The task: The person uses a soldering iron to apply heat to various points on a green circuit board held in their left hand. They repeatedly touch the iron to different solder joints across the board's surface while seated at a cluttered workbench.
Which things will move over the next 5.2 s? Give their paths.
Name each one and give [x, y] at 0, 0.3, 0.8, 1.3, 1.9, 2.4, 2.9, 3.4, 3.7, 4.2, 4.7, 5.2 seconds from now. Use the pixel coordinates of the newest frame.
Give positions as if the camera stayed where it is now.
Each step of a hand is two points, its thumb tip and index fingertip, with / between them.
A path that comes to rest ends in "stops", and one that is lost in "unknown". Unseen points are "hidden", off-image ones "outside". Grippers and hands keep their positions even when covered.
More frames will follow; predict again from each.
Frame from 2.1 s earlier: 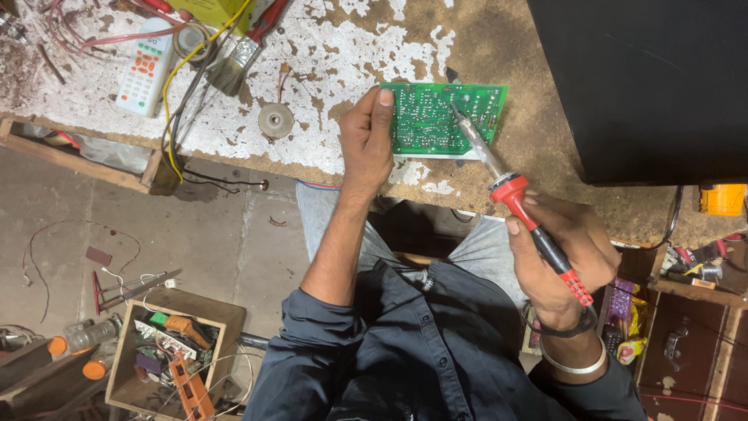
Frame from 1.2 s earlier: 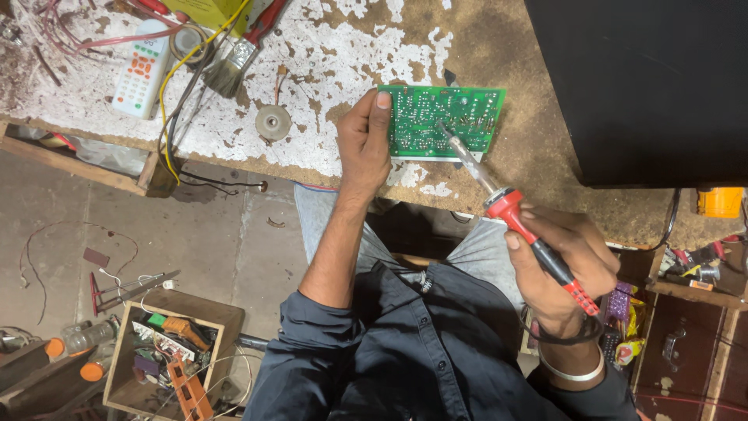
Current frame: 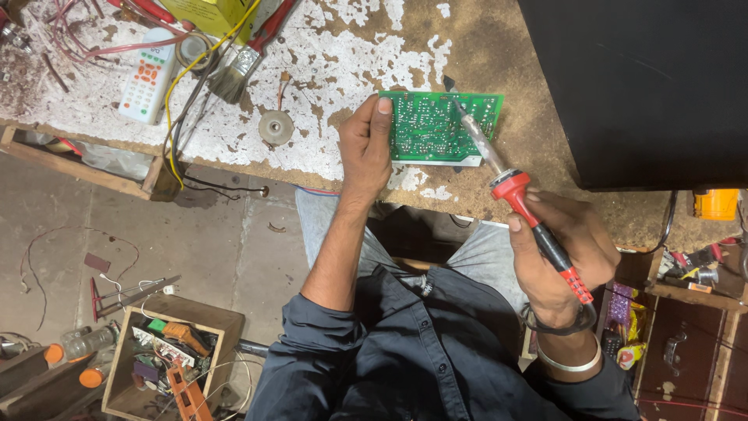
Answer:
green circuit board: [439, 127] [439, 125] [441, 127] [440, 128] [437, 142] [441, 129] [439, 129] [439, 128] [442, 128] [422, 128] [433, 134] [431, 135]
red and black soldering iron: [512, 188] [509, 187] [493, 196] [505, 205] [504, 209] [503, 204] [497, 201] [498, 201] [518, 214] [538, 362] [494, 160] [506, 173]
left hand: [385, 100]/[405, 97] [385, 100]/[404, 96] [387, 100]/[406, 95] [386, 102]/[404, 99] [389, 116]/[398, 106] [387, 113]/[397, 103] [388, 114]/[399, 103] [388, 112]/[399, 103] [389, 111]/[400, 106] [374, 114]/[380, 103] [377, 117]/[391, 107] [373, 112]/[389, 106]
right hand: [509, 212]/[533, 201] [507, 215]/[530, 202] [493, 220]/[513, 204] [505, 228]/[524, 215] [510, 220]/[526, 201] [503, 231]/[522, 208] [500, 227]/[515, 205] [505, 230]/[521, 208] [527, 227]/[543, 206] [565, 322]/[575, 309] [505, 185]/[497, 180] [531, 196]/[515, 180]

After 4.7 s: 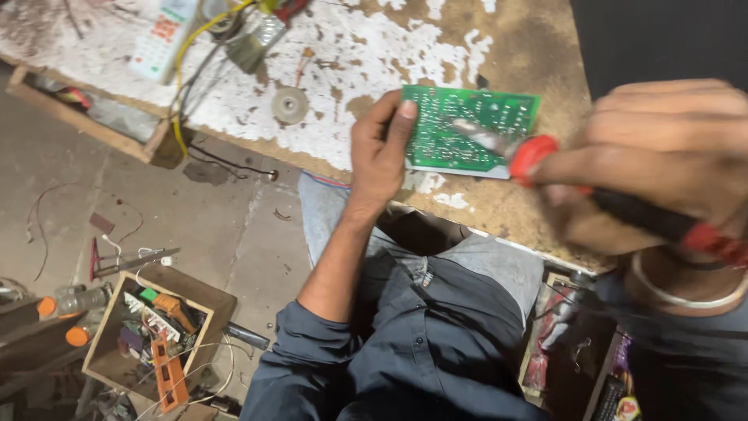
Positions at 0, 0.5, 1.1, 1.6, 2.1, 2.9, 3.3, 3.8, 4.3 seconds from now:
red and black soldering iron: [538, 161] [544, 180] [512, 209] [511, 213] [517, 212] [515, 213] stops
right hand: [546, 191]/[537, 184] [569, 209]/[555, 189] [509, 250]/[521, 224] [507, 256]/[521, 227] [511, 241]/[531, 223] [509, 243]/[527, 223] [511, 239]/[525, 227] [520, 227]/[528, 225] [513, 236]/[528, 231]

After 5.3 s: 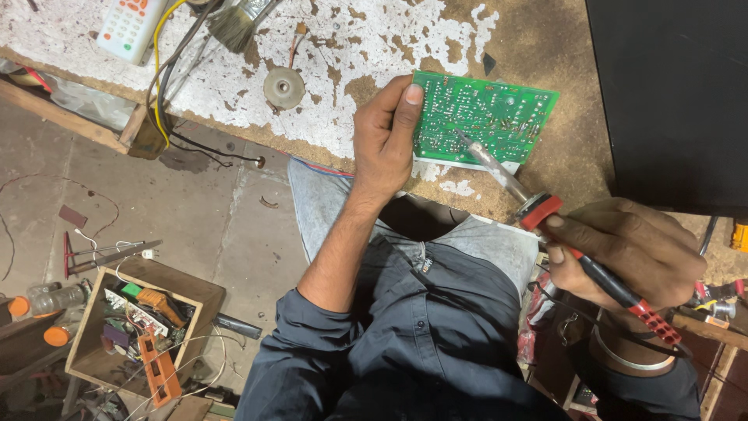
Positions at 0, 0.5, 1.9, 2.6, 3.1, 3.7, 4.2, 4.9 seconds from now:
red and black soldering iron: [542, 214] [541, 217] [504, 237] [511, 236] [506, 232] [513, 233] [511, 236] [518, 233]
right hand: [540, 244]/[554, 226] [537, 259]/[554, 234] [504, 258]/[516, 244] [512, 256]/[526, 247] [504, 252]/[516, 241] [514, 253]/[522, 239] [514, 256]/[524, 246] [522, 256]/[533, 244]

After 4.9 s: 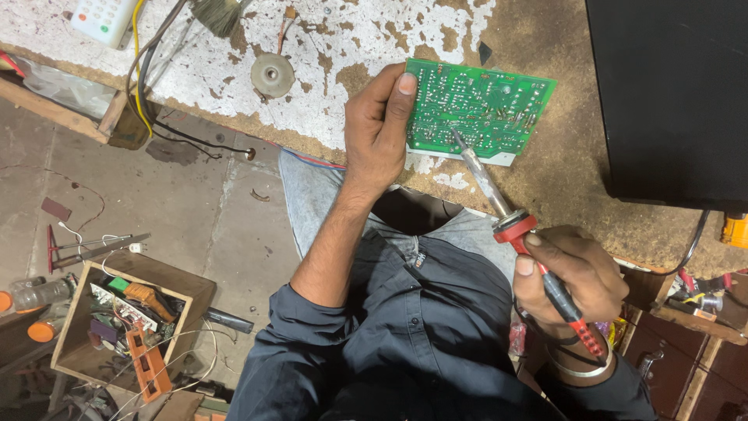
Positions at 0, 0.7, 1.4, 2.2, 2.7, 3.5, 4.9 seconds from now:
red and black soldering iron: [517, 230] [513, 231] [525, 226] [524, 229] [508, 224] [515, 226] [528, 197]
right hand: [521, 254]/[532, 242] [513, 254]/[528, 243] [533, 252]/[549, 238] [527, 257]/[541, 239] [510, 252]/[524, 233] [519, 251]/[534, 231] [524, 221]/[543, 214]

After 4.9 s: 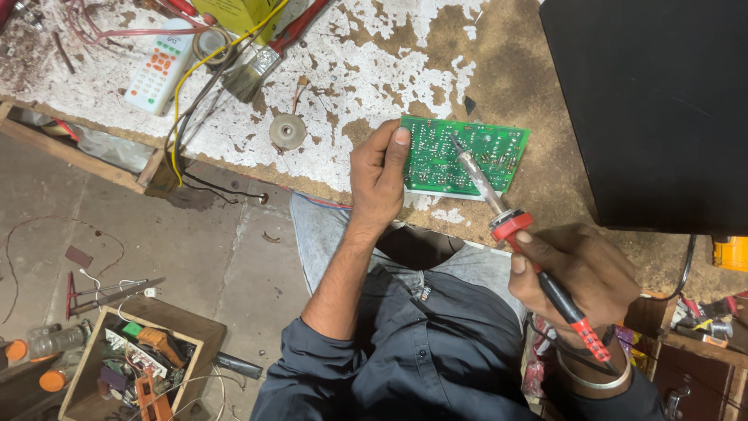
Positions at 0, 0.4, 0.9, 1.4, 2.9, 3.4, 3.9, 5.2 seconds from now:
green circuit board: [460, 158] [462, 158] [461, 159] [460, 160] [435, 149] [432, 171] [433, 164] [463, 169]
red and black soldering iron: [512, 228] [513, 226] [514, 230] [514, 230] outside hidden hidden hidden
left hand: [404, 131]/[418, 126] [405, 131]/[420, 128] [408, 133]/[421, 129] [406, 133]/[421, 129] [420, 140]/[424, 124] [410, 143]/[412, 127] [392, 141]/[394, 104] [626, 352]/[632, 344]
right hand: [511, 250]/[527, 243] [510, 249]/[528, 242] [508, 253]/[524, 246] [510, 253]/[527, 242] outside unknown

